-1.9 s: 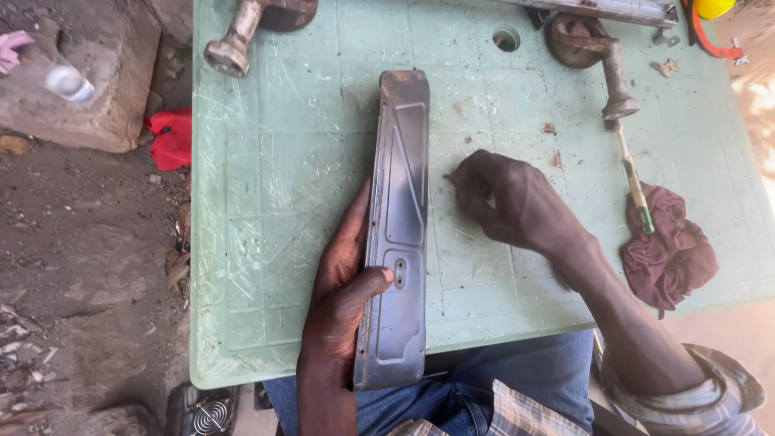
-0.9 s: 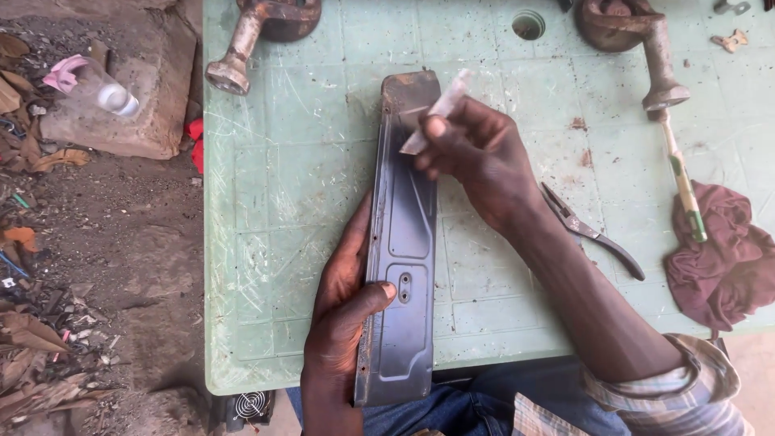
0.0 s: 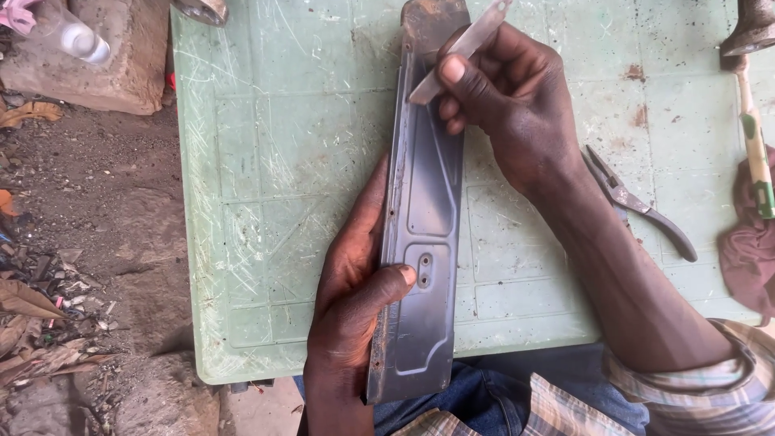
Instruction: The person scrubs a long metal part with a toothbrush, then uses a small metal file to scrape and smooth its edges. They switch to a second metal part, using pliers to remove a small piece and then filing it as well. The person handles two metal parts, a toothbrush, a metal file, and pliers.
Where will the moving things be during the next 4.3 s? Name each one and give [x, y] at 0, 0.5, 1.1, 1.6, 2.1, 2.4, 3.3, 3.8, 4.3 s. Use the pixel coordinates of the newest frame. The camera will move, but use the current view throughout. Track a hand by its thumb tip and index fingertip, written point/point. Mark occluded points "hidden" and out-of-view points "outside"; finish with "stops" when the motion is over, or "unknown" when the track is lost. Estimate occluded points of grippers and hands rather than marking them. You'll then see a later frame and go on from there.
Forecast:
small flat metal file blade: [459, 52] [455, 74] [449, 99] [437, 133] [437, 154] [441, 143] [448, 159] [438, 166] [433, 169]
right hand: [439, 70]/[440, 71] [431, 100]/[440, 104] [422, 133]/[432, 133] [420, 153]/[431, 153] [416, 182]/[424, 176] [416, 180]/[425, 176] [430, 173]/[459, 152] [415, 195]/[437, 167] [414, 189]/[439, 158]

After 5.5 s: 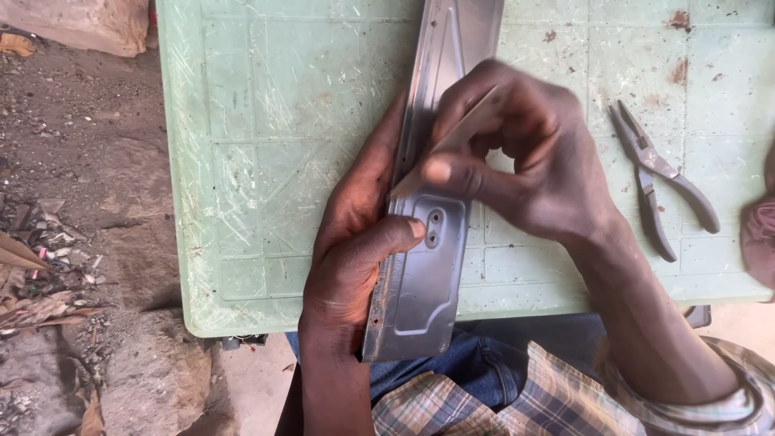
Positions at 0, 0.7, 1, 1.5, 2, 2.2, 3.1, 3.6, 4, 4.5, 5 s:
dark embossed metal side panel with rusty tip: [426, 143] [426, 151] [436, 169] [460, 173] [439, 275] [439, 275] [439, 275] [439, 275] [439, 275] [428, 188] [428, 191]
small flat metal file blade: [448, 140] [436, 193] [522, 189] [656, 140] [752, 188] outside [731, 165] [688, 146] [665, 92] [628, 7] outside
left hand: [421, 233]/[417, 92] [300, 163]/[412, 93] [291, 168]/[401, 97] [412, 184]/[391, 125] [667, 197]/[660, 198] [698, 51]/[660, 99] outside outside [345, 28]/outside [487, 45]/outside [469, 77]/outside
right hand: [429, 165]/[451, 132] [421, 223]/[438, 196] [502, 221]/[517, 202] [653, 131]/[656, 130] [747, 179]/[726, 170] outside outside [774, 31]/outside outside [699, 180]/[592, 170] outside

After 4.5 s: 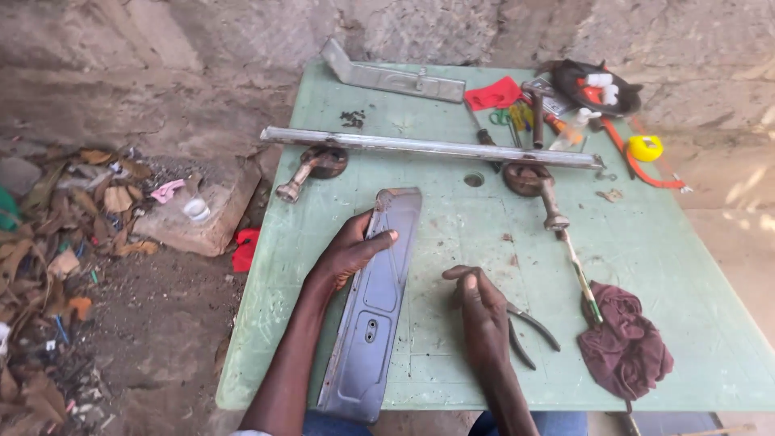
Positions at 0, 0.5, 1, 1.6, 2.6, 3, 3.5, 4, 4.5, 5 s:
small flat metal file blade: [454, 223] [423, 192] [411, 197] [405, 203] [399, 211] [397, 223] [424, 226] [426, 237] [418, 222] hidden
left hand: [395, 234]/[398, 212] [396, 248]/[399, 207] [395, 245]/[396, 204] [394, 241]/[393, 203] [339, 204]/[393, 201] [333, 206]/[389, 200] [332, 204]/[388, 198] [392, 247]/[390, 200] [392, 250]/[391, 203] [395, 244]/[392, 199]
right hand: [470, 277]/[444, 282] [415, 190]/[421, 192] [394, 207]/[399, 201] [394, 211]/[402, 207] [387, 219]/[393, 211] [392, 220]/[398, 214] [416, 215]/[424, 217] [430, 241]/[435, 239] [425, 238]/[416, 223] [422, 230]/[415, 212]

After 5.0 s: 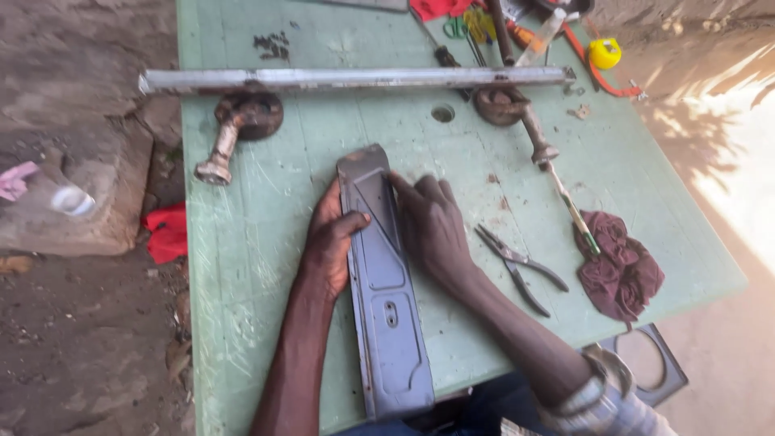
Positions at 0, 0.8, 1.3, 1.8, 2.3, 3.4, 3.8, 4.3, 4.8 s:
dark embossed metal side panel with rusty tip: [383, 281] [376, 274] [369, 269] [456, 231] [485, 186] [393, 241] [401, 248] [377, 252] [390, 263]
small flat metal file blade: hidden hidden [417, 193] [426, 203] [436, 214] stops
left hand: [382, 224]/[361, 163] [382, 219]/[369, 171] [342, 182]/[343, 162] [295, 185]/[319, 184] [396, 208]/[401, 225] [305, 180]/[320, 212] [294, 152]/[305, 204] [318, 111]/[329, 115] [334, 139]/[325, 169]
right hand: [407, 198]/[393, 175] [425, 203]/[415, 179] [437, 212]/[427, 188] [502, 258]/[477, 235] [533, 262]/[538, 221] [484, 325]/[453, 266] [491, 322]/[445, 284] [444, 374]/[424, 290] [462, 335]/[435, 303]

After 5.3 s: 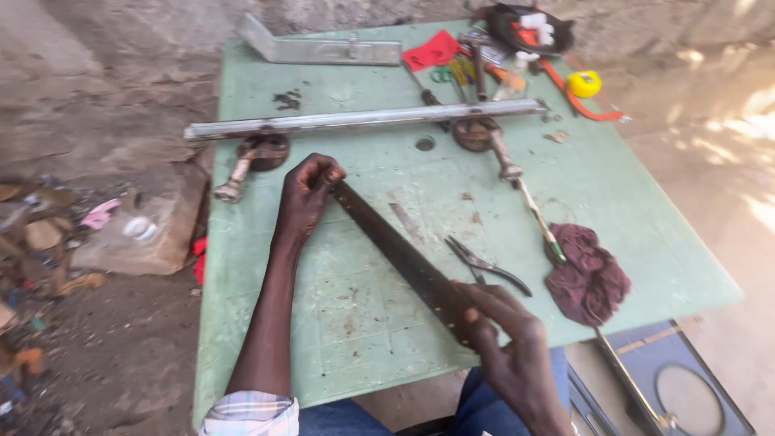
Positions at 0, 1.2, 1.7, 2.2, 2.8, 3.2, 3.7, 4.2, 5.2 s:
dark embossed metal side panel with rusty tip: [406, 260] [595, 252] [626, 279] [699, 232] stops
left hand: [339, 172]/[338, 176] [456, 290]/[465, 296] unknown
right hand: [472, 314]/[453, 286] [619, 324]/[613, 305] [604, 295]/[585, 271] [686, 364]/[684, 353] outside outside outside outside outside

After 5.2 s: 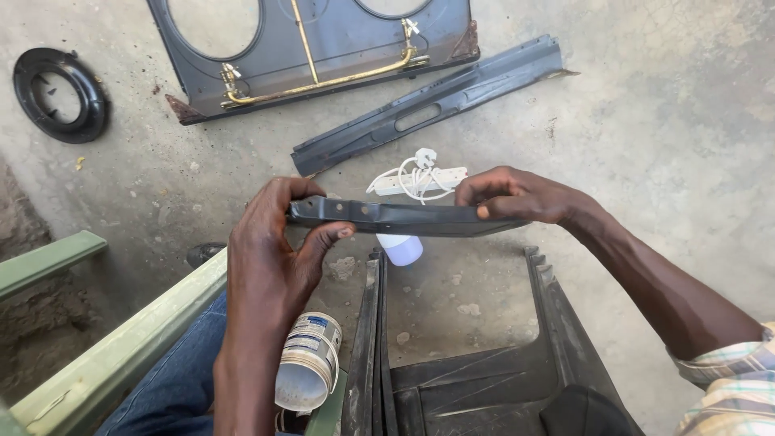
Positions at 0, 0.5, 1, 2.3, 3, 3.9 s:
dark embossed metal side panel with corroded edge: [406, 218] [375, 319] outside outside outside outside
left hand: [358, 224]/[313, 196] outside unknown
right hand: [479, 211]/[467, 224] [406, 363]/[418, 325] outside outside outside outside

